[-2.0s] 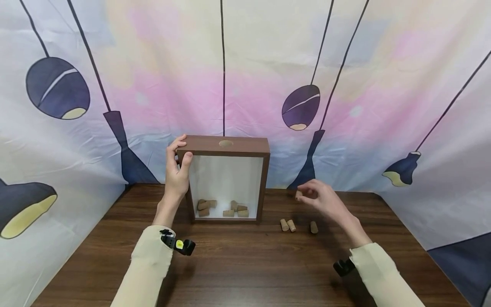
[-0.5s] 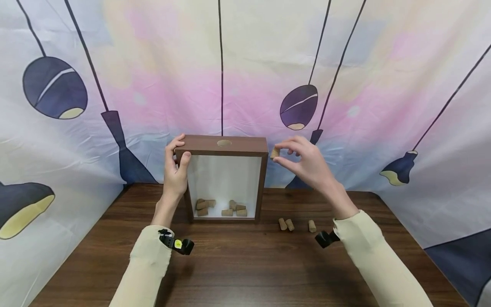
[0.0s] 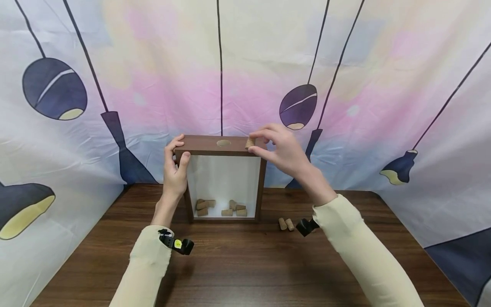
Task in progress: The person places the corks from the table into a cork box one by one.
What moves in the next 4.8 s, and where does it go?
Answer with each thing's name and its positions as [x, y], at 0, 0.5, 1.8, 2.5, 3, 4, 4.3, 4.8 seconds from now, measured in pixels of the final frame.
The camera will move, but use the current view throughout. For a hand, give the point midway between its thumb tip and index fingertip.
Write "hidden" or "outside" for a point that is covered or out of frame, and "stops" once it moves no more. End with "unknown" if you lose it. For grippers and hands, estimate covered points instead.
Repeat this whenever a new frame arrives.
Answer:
tan cork: [250, 143] [227, 144] [212, 208] stops
tan cork: [290, 224] [290, 224] [290, 224] [290, 224] [290, 224] [289, 224] [289, 222] [288, 209]
right hand: [243, 144] [220, 144] [243, 139] [274, 161] [279, 188] [282, 225] [283, 223] [282, 211]

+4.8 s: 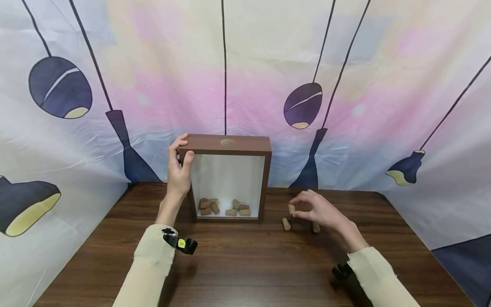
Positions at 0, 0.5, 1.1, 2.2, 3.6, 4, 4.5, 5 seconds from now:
tan cork: [292, 209] [289, 192] [285, 169] [244, 137] [246, 203] stops
right hand: [286, 211] [283, 194] [280, 172] [238, 138] [256, 139] [281, 154] [292, 180] [299, 203]

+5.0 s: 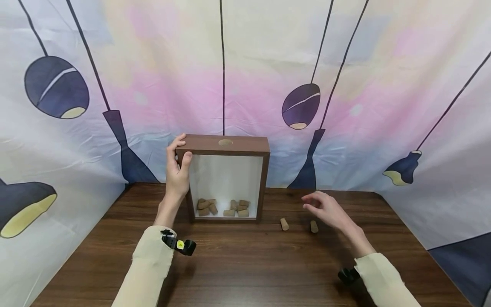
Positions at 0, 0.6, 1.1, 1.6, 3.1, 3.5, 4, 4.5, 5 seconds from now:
tan cork: [314, 227] [314, 227] [314, 227] [315, 226] [302, 203] [298, 191] [295, 169] [276, 149] [245, 142]
right hand: [297, 204] [304, 220] [308, 227] [309, 225] [297, 203] [293, 193] [290, 172] [270, 152] [239, 143]

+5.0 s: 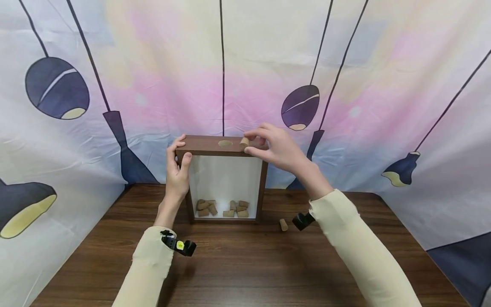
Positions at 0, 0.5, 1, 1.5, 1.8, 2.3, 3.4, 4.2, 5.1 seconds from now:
tan cork: [245, 142] [229, 145] [225, 144] [202, 199] stops
tan cork: [284, 225] [284, 225] [284, 225] [284, 225] [284, 225] [284, 225] [284, 226] [284, 213] [282, 183]
right hand: [239, 144] [221, 145] [219, 140] [250, 134] [274, 141] [281, 178] [275, 224] [276, 212] [276, 182]

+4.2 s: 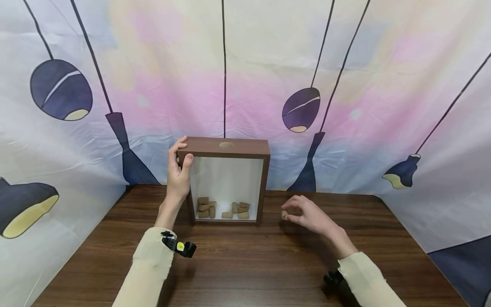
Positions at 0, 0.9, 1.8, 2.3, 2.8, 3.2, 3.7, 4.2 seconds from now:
tan cork: [285, 215] [283, 184] [263, 154] [236, 147] [225, 146] [225, 144] [225, 208] [225, 208]
right hand: [277, 214] [277, 183] [257, 154] [231, 147] [217, 146] [216, 142] [234, 142] [255, 148]

